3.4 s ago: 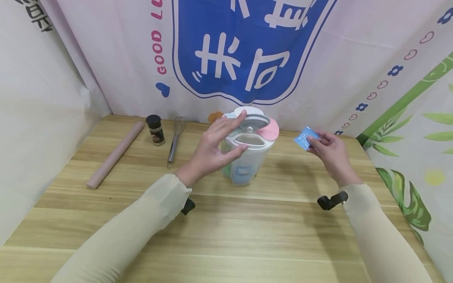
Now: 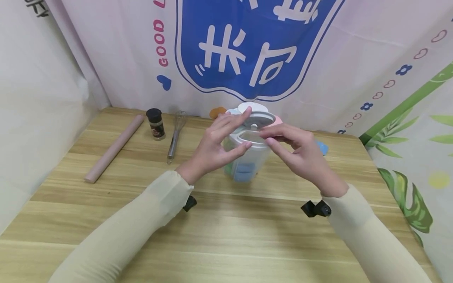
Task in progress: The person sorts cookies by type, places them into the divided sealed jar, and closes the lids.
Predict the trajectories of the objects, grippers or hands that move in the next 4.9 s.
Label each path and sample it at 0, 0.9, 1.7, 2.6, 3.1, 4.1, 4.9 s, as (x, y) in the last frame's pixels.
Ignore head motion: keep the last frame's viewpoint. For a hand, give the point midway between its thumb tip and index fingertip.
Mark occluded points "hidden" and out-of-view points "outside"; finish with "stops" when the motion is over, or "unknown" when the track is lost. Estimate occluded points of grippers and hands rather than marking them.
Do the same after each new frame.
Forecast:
blue cookie packet: (321, 148) (317, 146) (316, 146) (322, 150) (324, 148) (318, 133) (302, 117)
right hand: (258, 140) (317, 141) (314, 147) (317, 149) (320, 147) (314, 129) (302, 114)

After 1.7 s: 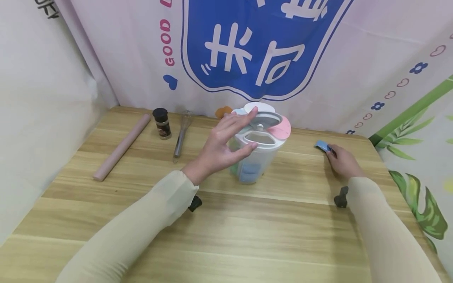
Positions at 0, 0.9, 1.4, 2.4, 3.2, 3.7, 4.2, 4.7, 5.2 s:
blue cookie packet: (323, 147) (330, 151) (333, 149) (326, 134) (309, 117) (286, 122) (268, 133) (260, 141) hidden
right hand: (321, 148) (325, 150) (328, 147) (322, 129) (310, 115) (289, 120) (270, 132) (260, 143) (259, 147)

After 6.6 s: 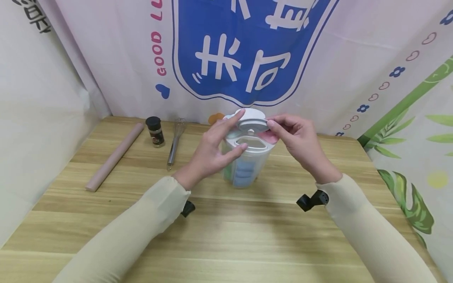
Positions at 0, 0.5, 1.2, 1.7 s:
gray flip lid of the divided jar: (253, 125) (253, 127) (253, 131) (252, 137)
right hand: (260, 124) (260, 126) (259, 133) (258, 143)

